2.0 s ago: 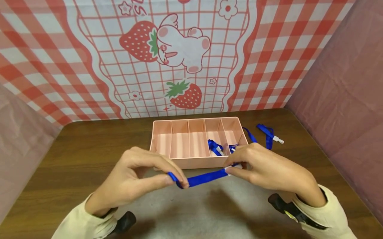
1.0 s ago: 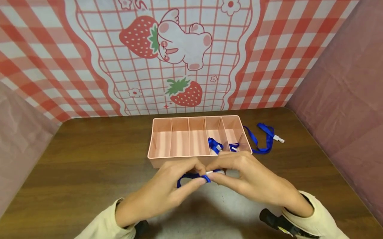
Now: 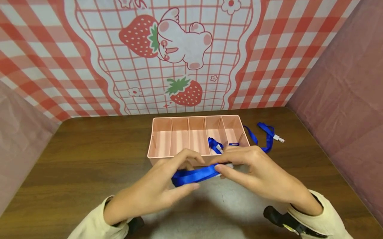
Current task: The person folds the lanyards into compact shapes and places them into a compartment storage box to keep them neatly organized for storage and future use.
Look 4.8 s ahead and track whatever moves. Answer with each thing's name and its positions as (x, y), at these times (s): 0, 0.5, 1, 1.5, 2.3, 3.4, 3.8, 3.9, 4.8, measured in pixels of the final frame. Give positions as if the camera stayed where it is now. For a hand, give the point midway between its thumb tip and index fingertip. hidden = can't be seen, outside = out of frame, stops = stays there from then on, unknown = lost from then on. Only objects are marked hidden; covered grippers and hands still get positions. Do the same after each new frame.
blue lanyard with white clip: (199, 175) (203, 167) (205, 164) (209, 170) (209, 186) (198, 177) (199, 175) (200, 175) (203, 179)
left hand: (205, 173) (198, 173) (195, 170) (194, 176) (197, 205) (204, 172) (208, 172) (208, 173) (200, 180)
right hand: (219, 169) (223, 160) (227, 160) (227, 163) (225, 176) (205, 175) (209, 174) (210, 173) (212, 177)

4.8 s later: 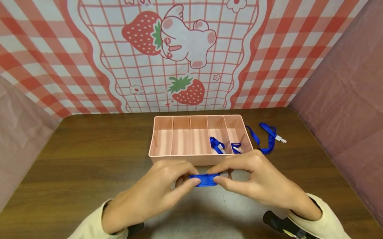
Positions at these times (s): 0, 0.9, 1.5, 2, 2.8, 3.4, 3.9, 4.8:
blue lanyard with white clip: (206, 180) (205, 177) (197, 178) (181, 144) (176, 147) (181, 142) stops
blue lanyard with white clip: (270, 137) (270, 137) (270, 137) (270, 137) (270, 137) (270, 137) (270, 137) (278, 142)
left hand: (203, 181) (204, 183) (195, 179) (169, 162) (167, 166) (168, 166) (171, 164) (211, 174)
right hand: (215, 178) (216, 176) (209, 176) (193, 145) (188, 144) (242, 119) (271, 125) (271, 126)

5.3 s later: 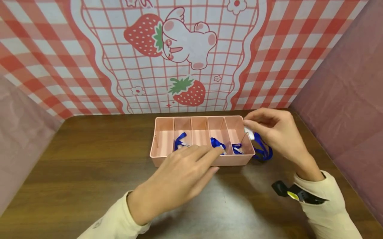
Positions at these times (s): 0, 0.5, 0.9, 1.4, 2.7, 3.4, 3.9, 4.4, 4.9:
blue lanyard with white clip: (260, 146) (237, 165) (245, 165) (246, 167) (207, 170) (202, 174) (198, 170) stops
left hand: (224, 160) (222, 156) (224, 164) (223, 164) (172, 164) (154, 165) (140, 160) (128, 159) (120, 163)
right hand: (248, 122) (229, 147) (222, 167) (222, 170) (239, 177) (240, 181) (256, 181) (270, 177) (285, 173)

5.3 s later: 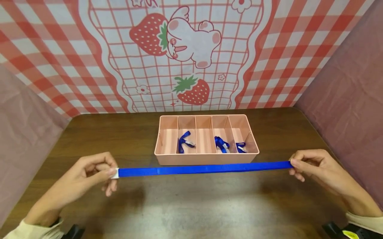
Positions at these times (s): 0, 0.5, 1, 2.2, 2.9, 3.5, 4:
blue lanyard with white clip: (202, 169) (192, 178) (192, 173) (203, 194) (206, 197) (207, 192) (201, 185)
left hand: (120, 171) (99, 188) (111, 170) (139, 179) (191, 184) (214, 181) (214, 178)
right hand: (295, 167) (290, 170) (287, 168) (277, 170) (236, 174) (219, 167) (216, 168)

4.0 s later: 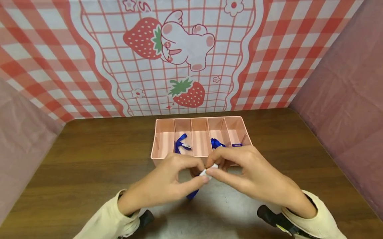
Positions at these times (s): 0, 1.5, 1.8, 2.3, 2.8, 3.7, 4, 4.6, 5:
blue lanyard with white clip: (197, 188) (213, 162) (218, 159) (225, 152) (225, 151) (217, 161) (207, 165) (195, 174) (197, 169)
left hand: (210, 180) (211, 171) (208, 171) (208, 171) (206, 171) (206, 190) (206, 173) (198, 169) (202, 168)
right hand: (212, 170) (234, 151) (241, 144) (255, 130) (255, 129) (236, 138) (224, 148) (204, 165) (207, 162)

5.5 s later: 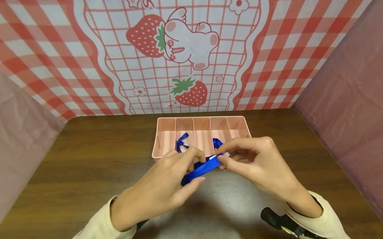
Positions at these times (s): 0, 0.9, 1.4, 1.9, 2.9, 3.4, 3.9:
blue lanyard with white clip: (201, 169) (213, 157) (217, 161) (211, 185) (201, 162) (202, 162) hidden
left hand: (208, 170) (202, 170) (207, 174) (209, 203) (207, 161) (209, 164) unknown
right hand: (221, 157) (237, 145) (236, 146) (225, 164) (214, 159) (215, 158) unknown

